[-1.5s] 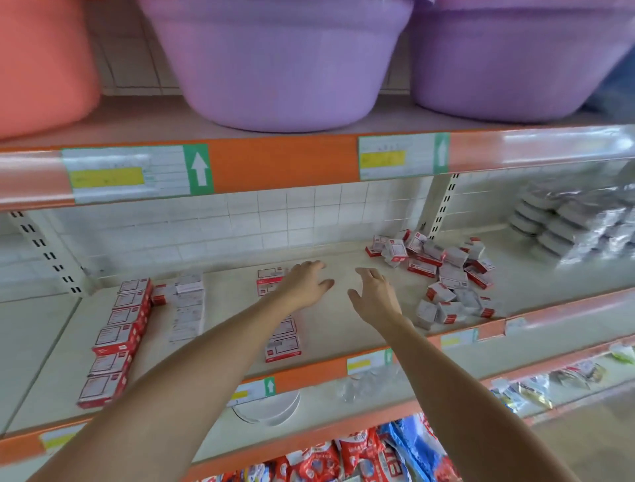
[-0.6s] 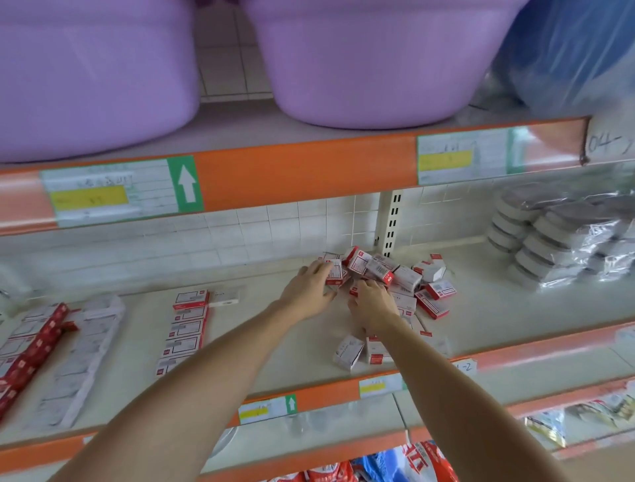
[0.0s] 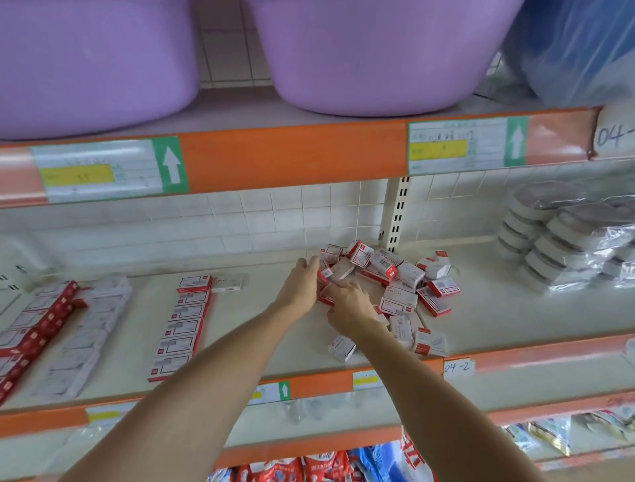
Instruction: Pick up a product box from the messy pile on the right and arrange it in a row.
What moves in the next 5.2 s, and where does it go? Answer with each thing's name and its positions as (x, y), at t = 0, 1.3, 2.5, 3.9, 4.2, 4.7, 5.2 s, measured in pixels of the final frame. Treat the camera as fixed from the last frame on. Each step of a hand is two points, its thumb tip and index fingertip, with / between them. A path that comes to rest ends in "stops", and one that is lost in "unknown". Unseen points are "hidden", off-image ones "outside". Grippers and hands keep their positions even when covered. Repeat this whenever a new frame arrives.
small red and white box: (323, 275) (271, 313) (264, 314) (243, 309) (196, 302) (123, 302) (58, 309)
flat red and white box: (327, 295) (299, 306) (296, 309) (269, 309) (227, 310) (153, 310) (92, 316)
left hand: (314, 283)/(314, 269) (281, 322)/(268, 305) (280, 331)/(263, 305) (247, 321)/(243, 293) (202, 313)/(196, 283) (129, 312)/(114, 290) (68, 320)/(54, 297)
right hand: (339, 308)/(328, 295) (301, 315)/(303, 296) (302, 320)/(299, 297) (277, 323)/(271, 301) (235, 324)/(230, 303) (162, 321)/(156, 303) (95, 328)/(91, 308)

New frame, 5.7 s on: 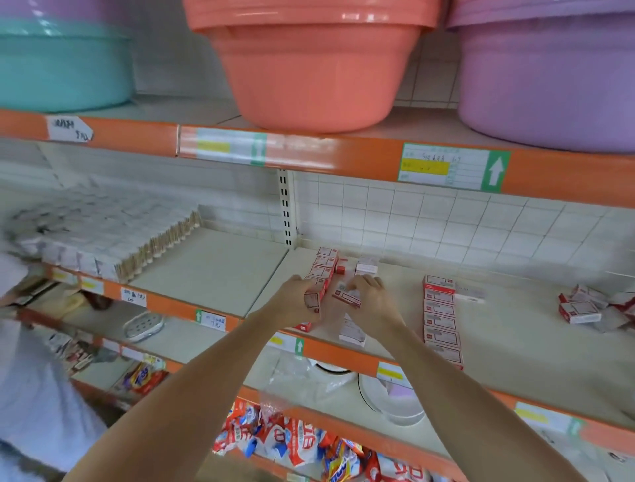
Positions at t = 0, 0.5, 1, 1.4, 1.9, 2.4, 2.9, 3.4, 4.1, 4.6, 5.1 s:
flat red and white box: (347, 295) (346, 306) (344, 309) (343, 311) (350, 305) (378, 303) (423, 303) (445, 296) (440, 294) (438, 300) (444, 305)
left hand: (316, 317)/(319, 298) (301, 319)/(300, 301) (315, 307)/(302, 291) (317, 304)/(299, 290) (329, 299)/(326, 289) (364, 301)/(365, 287) (412, 300)/(409, 287) (437, 297)/(433, 282) (430, 292)/(425, 280) (426, 295)/(426, 281) (453, 315)/(436, 293)
right hand: (351, 304)/(345, 283) (353, 320)/(347, 302) (352, 321)/(345, 303) (350, 324)/(344, 306) (360, 315)/(352, 296) (385, 313)/(381, 296) (439, 315)/(446, 289) (464, 308)/(466, 290) (453, 300)/(448, 291) (444, 304)/(452, 300) (460, 304)/(456, 295)

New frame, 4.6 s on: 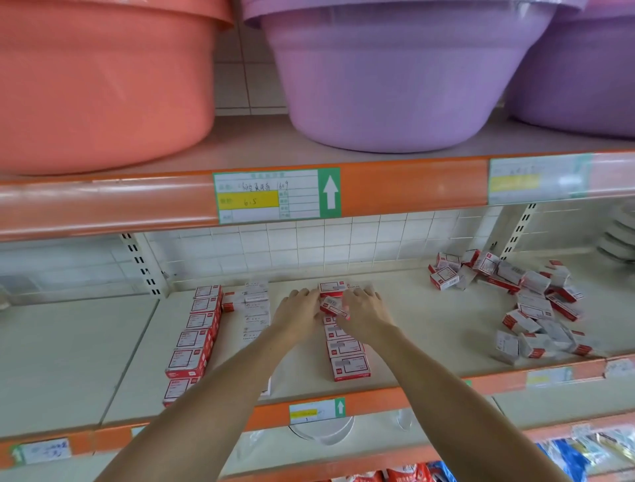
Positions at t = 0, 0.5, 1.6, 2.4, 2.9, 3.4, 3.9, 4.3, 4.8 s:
small red and white box: (443, 278) (443, 278) (443, 278) (443, 278) (448, 278) (445, 278) (421, 289) (410, 300) (410, 300)
small red and white box: (465, 278) (465, 278) (465, 278) (465, 278) (465, 278) (463, 279) (444, 291) (436, 298) (430, 300)
left hand: (322, 308)/(319, 293) (350, 321)/(331, 301) (340, 304)/(342, 294) (428, 290)/(421, 275) (448, 284)/(436, 268) (450, 284)/(440, 273) (425, 293)/(415, 286) (423, 305)/(406, 300) (420, 310)/(406, 296)
right hand: (340, 312)/(346, 304) (354, 306)/(349, 298) (362, 305)/(356, 295) (457, 303)/(457, 285) (487, 283)/(478, 263) (492, 287)/(482, 253) (452, 300)/(451, 278) (442, 308)/(449, 290) (437, 307)/(435, 286)

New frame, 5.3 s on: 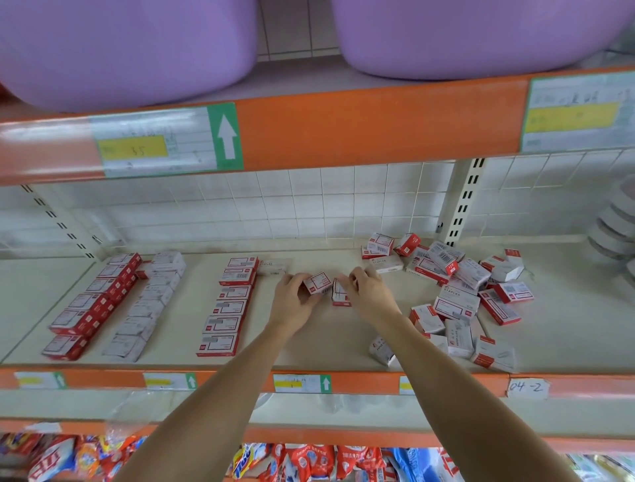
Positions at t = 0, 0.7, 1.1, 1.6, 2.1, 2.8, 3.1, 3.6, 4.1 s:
small red and white box: (319, 283) (317, 283) (314, 286) (317, 283) (318, 287) (278, 285) (230, 288) (156, 290) (108, 306)
small red and white box: (341, 292) (345, 289) (345, 288) (344, 289) (342, 289) (306, 289) (262, 297) (191, 295) (150, 297)
left hand: (320, 293)/(312, 278) (316, 295)/(312, 277) (327, 301)/(310, 281) (326, 298)/(313, 279) (325, 297)/(321, 277) (284, 295)/(280, 271) (234, 299)/(231, 274) (160, 302)/(154, 278) (107, 313)/(105, 295)
right hand: (341, 276)/(351, 285) (338, 296)/(348, 278) (338, 297)/(348, 281) (336, 295)/(344, 280) (335, 295)/(338, 279) (292, 298)/(305, 280) (247, 309)/(261, 287) (172, 310)/(186, 287) (131, 312)/(140, 288)

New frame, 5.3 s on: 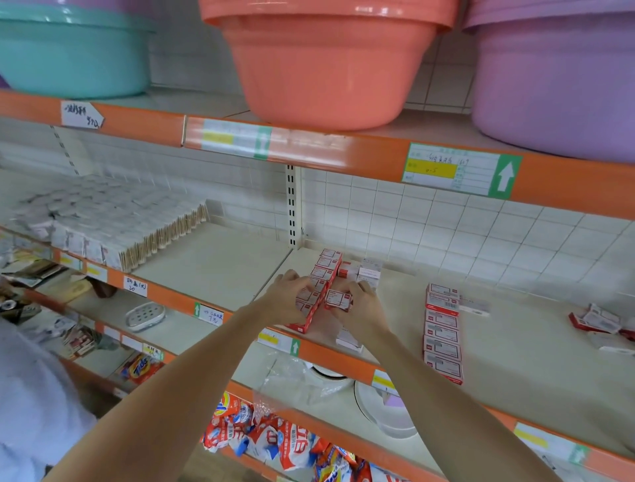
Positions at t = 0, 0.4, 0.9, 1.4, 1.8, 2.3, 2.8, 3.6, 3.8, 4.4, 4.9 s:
small red and white box: (338, 299) (347, 287) (343, 273) (343, 273) (343, 275) (342, 277) (340, 257) (332, 250) stops
left hand: (301, 318)/(314, 290) (325, 292)/(331, 277) (325, 274)/(330, 257) (325, 272)/(331, 258) (327, 274)/(333, 259) (324, 279)/(326, 262) (319, 270)/(319, 257) (315, 264)/(315, 251) (315, 265)/(315, 254) (354, 252)/(354, 245) (457, 298)/(456, 281)
right hand: (331, 307)/(336, 288) (335, 297)/(347, 278) (354, 281)/(350, 272) (355, 280)/(348, 271) (361, 285)/(353, 276) (348, 285)/(354, 275) (345, 265)/(347, 250) (347, 259)/(336, 251) (344, 259)/(336, 253) (373, 261)/(366, 246) (486, 318)/(491, 299)

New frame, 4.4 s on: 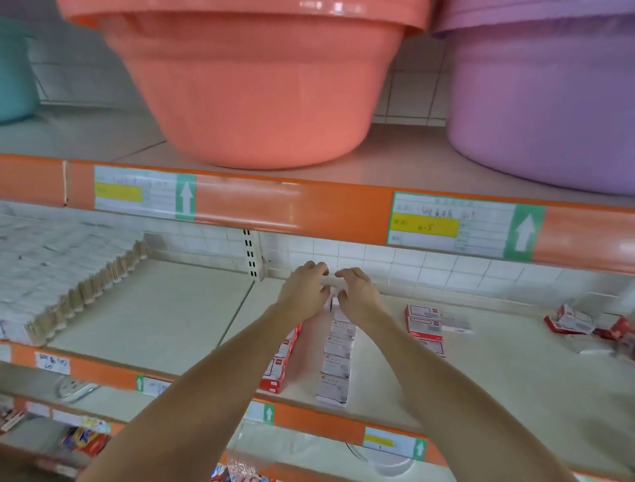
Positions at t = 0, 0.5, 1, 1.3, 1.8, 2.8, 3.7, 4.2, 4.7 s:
small red and white box: (612, 326) (612, 326) (612, 326) (612, 326) (612, 326) (615, 346) (522, 352) (525, 357) (530, 358)
small red and white box: hidden outside outside outside outside outside (557, 358) stops
left hand: (325, 285)/(324, 275) (442, 324)/(436, 303) (564, 361)/(553, 335) (626, 379)/(619, 352) outside (618, 343)/(621, 336) (539, 374)/(526, 347) (541, 382)/(528, 348) (550, 388)/(532, 347)
right hand: (346, 291)/(337, 273) (473, 341)/(474, 319) (612, 381)/(615, 358) outside outside outside (570, 374)/(576, 351) (575, 376)/(572, 352) (567, 374)/(572, 356)

